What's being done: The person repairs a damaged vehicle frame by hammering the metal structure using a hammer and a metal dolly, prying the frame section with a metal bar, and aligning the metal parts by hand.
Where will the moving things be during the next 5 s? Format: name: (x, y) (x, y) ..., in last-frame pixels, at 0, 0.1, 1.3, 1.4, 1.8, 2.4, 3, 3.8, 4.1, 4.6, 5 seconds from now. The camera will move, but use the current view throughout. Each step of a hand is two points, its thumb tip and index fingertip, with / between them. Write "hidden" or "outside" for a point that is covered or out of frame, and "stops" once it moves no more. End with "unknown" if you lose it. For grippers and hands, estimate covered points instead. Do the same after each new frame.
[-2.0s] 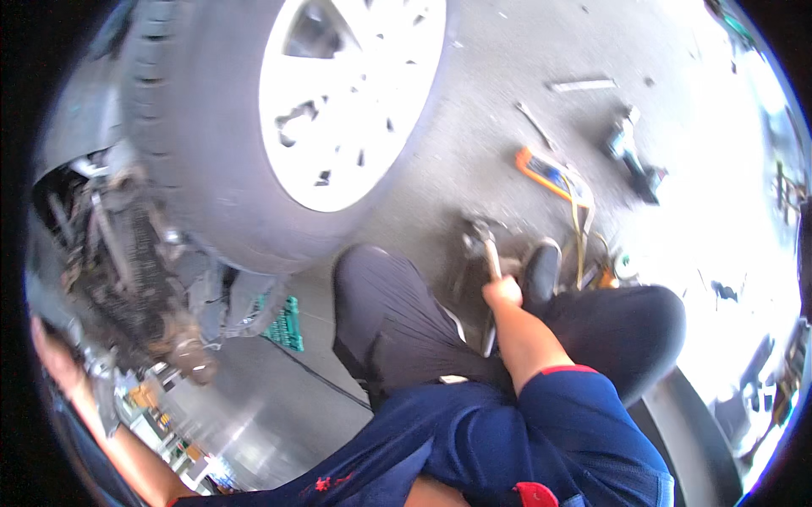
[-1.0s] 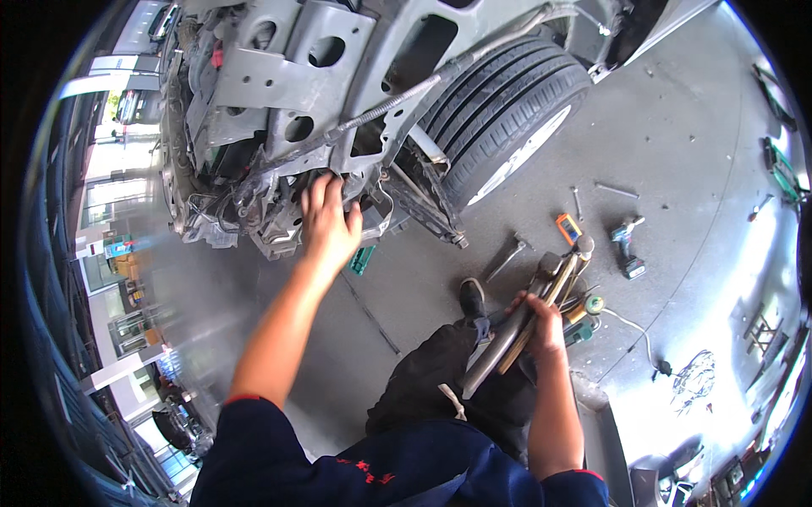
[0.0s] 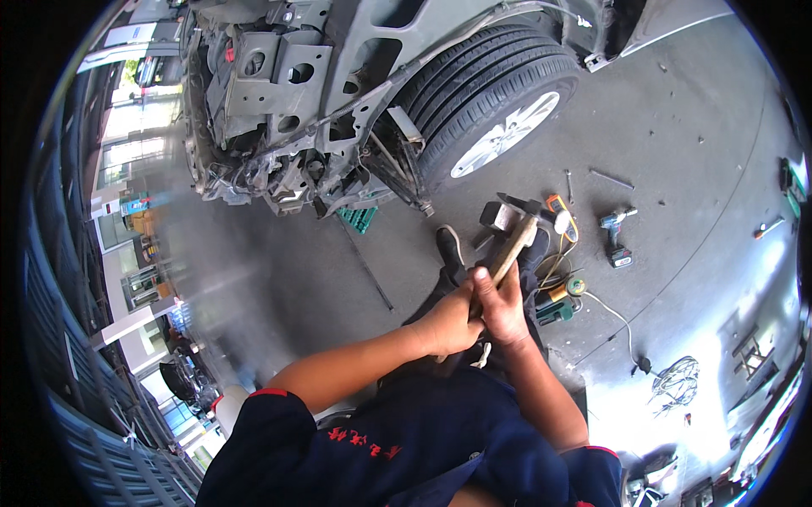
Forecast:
wooden-handled pick hammer: (499, 273) (499, 270) (372, 229) (370, 228) (372, 226) (377, 227) (378, 227) (364, 230) (366, 232) (352, 233) (375, 234)
club hammer with steel pipe handle: (480, 281) (480, 288) (508, 296) (511, 296) (557, 287) (500, 259) (430, 237) (537, 278) (432, 253) (616, 331) (445, 262)
left hand: (482, 319)/(486, 280) (477, 315)/(485, 277) (382, 250)/(375, 251) (379, 250)/(375, 249) (383, 249)/(382, 252) (389, 248)/(386, 252) (394, 250)/(392, 254) (371, 253)/(370, 257) (373, 253)/(372, 257) (357, 255)/(356, 260) (378, 257)/(375, 260)
right hand: (481, 271)/(491, 255) (493, 264)/(491, 254) (526, 265)/(514, 271) (529, 268)/(517, 274) (578, 262)/(562, 255) (512, 233)/(504, 244) (496, 223)/(490, 232) (550, 258)/(549, 274) (440, 235)/(440, 249) (630, 317)/(624, 326) (462, 254)/(461, 265)

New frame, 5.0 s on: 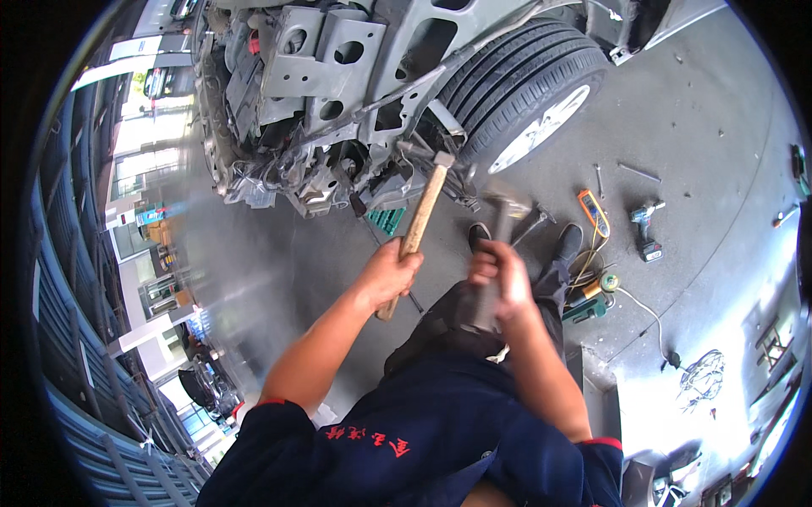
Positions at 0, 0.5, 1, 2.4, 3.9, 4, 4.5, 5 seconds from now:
wooden-handled pick hammer: (416, 228) (395, 229) (410, 277) (390, 316) (394, 300) (396, 300) (397, 302) (398, 307)
club hammer with steel pipe handle: (492, 257) (658, 345) (459, 309) (403, 310) (406, 294) (407, 295) stops
left hand: (421, 254)/(416, 257) (398, 256)/(395, 257) (403, 289)/(410, 290) (385, 161)/(394, 147) (386, 151)/(383, 142) (388, 150)/(384, 141) (382, 151)/(379, 139) (385, 154)/(379, 136)
right hand: (510, 248)/(509, 260) (670, 324)/(666, 335) (477, 307)/(455, 299) (403, 307)/(392, 303) (406, 289)/(398, 288) (406, 290)/(399, 289) stops

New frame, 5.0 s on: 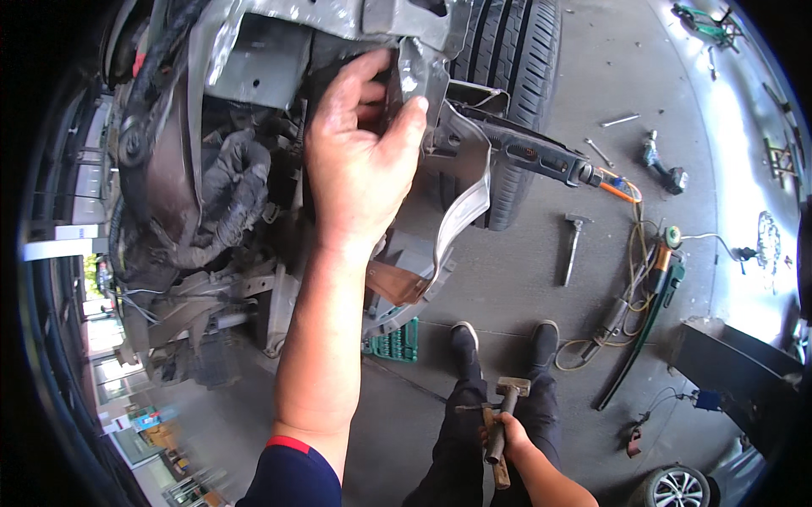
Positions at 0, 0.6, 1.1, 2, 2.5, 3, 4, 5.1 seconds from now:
wooden-handled pick hammer: (492, 439) (510, 425) (503, 437) (471, 431) (524, 365) (508, 401) (488, 393) (488, 393)
club hammer with steel pipe handle: (504, 420) (525, 399) (517, 413) (485, 410) (538, 349) (516, 377) (499, 367) (499, 367)
left hand: (421, 102)/(397, 57) (413, 84)/(405, 80) (423, 79)/(408, 80) (424, 80)/(411, 79) (394, 90)/(389, 64) (297, 76)/(333, 65) (339, 220)/(350, 180) (363, 119)/(371, 138)
right hand: (497, 417)/(485, 421) (519, 397)/(501, 406) (513, 408)/(497, 416) (480, 408)/(469, 413) (533, 347)/(530, 348) (510, 378)/(510, 381) unknown

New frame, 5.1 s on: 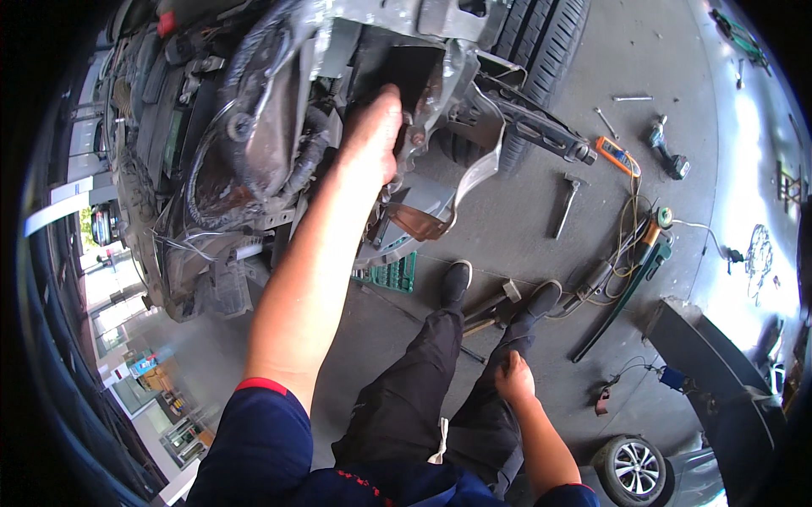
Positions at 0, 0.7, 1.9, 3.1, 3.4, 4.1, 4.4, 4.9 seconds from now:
left hand: (397, 83)/(399, 95) (386, 87)/(396, 90) (368, 98)/(403, 99) (365, 91)/(400, 92) (367, 96)/(401, 99) (367, 85)/(384, 90) (371, 83)/(395, 89) (346, 73)/(354, 79)
right hand: (501, 367)/(508, 358) (501, 378)/(507, 373) (487, 372)/(494, 367) (505, 372)/(511, 368) (509, 366)/(515, 361) (501, 372)/(507, 366) (505, 378)/(509, 373) (507, 355)/(510, 351)

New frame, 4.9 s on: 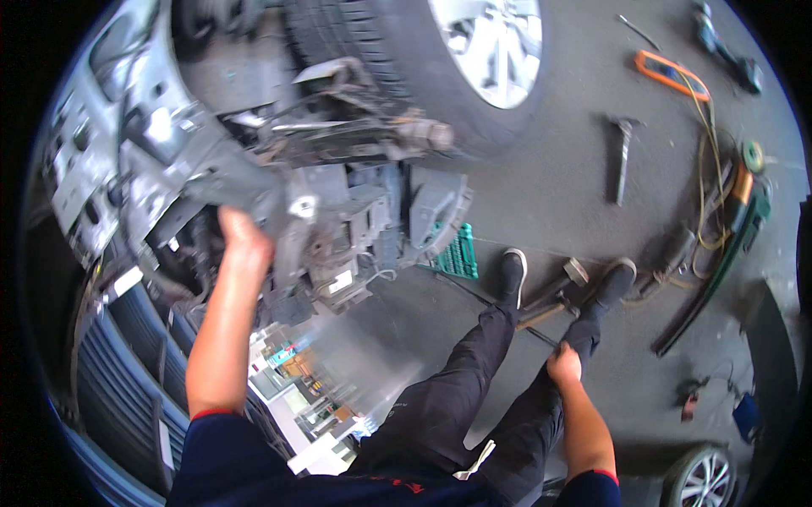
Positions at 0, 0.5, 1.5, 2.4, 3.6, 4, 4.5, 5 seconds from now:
silver steel body hammer: (623, 160) (623, 160) (618, 183) (268, 381) (139, 268) (205, 231) (149, 289) (183, 310)
left hand: (230, 174)/(251, 162) (192, 181)/(209, 169) (222, 188)/(242, 178) (221, 259)/(241, 247) (99, 236)/(87, 222) stops
right hand: (554, 355)/(561, 348) (565, 292)/(569, 291) (609, 200)/(615, 206) (341, 367)/(342, 367) (258, 252)/(277, 299) (291, 249)/(310, 292) (233, 268)/(257, 306) (245, 298)/(265, 325)

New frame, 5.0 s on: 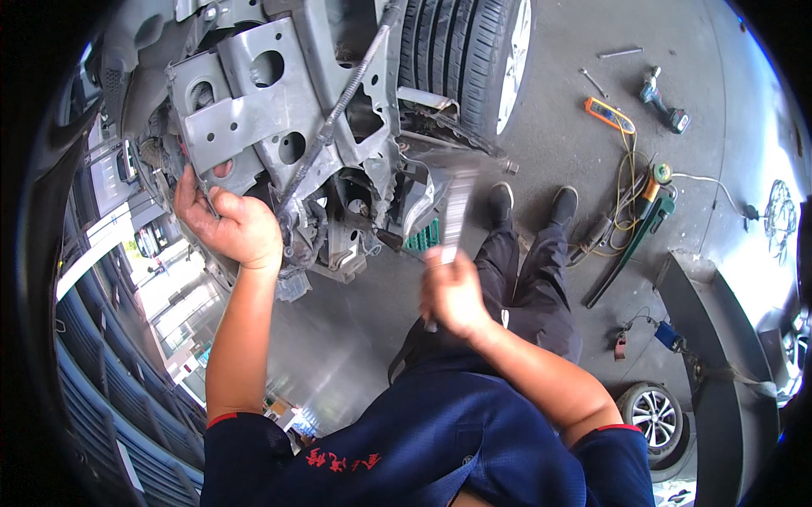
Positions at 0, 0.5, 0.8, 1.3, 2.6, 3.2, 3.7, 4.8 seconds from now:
silver steel body hammer: (449, 241) (461, 231) (477, 223) (415, 251) (389, 305) (501, 361) (565, 397) (604, 390)
left hand: (213, 190)/(189, 169) (213, 190)/(189, 168) (214, 182)/(188, 159) (190, 80)/(187, 54) (204, 52)/(192, 36) (210, 46)/(196, 35) (207, 53)/(198, 38) (207, 55)/(203, 38)
right hand: (432, 241)/(434, 259) (449, 230)/(446, 247) (471, 254)/(477, 258) (402, 257)/(402, 263) (440, 329)/(429, 308) (513, 342)/(472, 334) (573, 379)/(542, 372) (611, 370)/(586, 365)

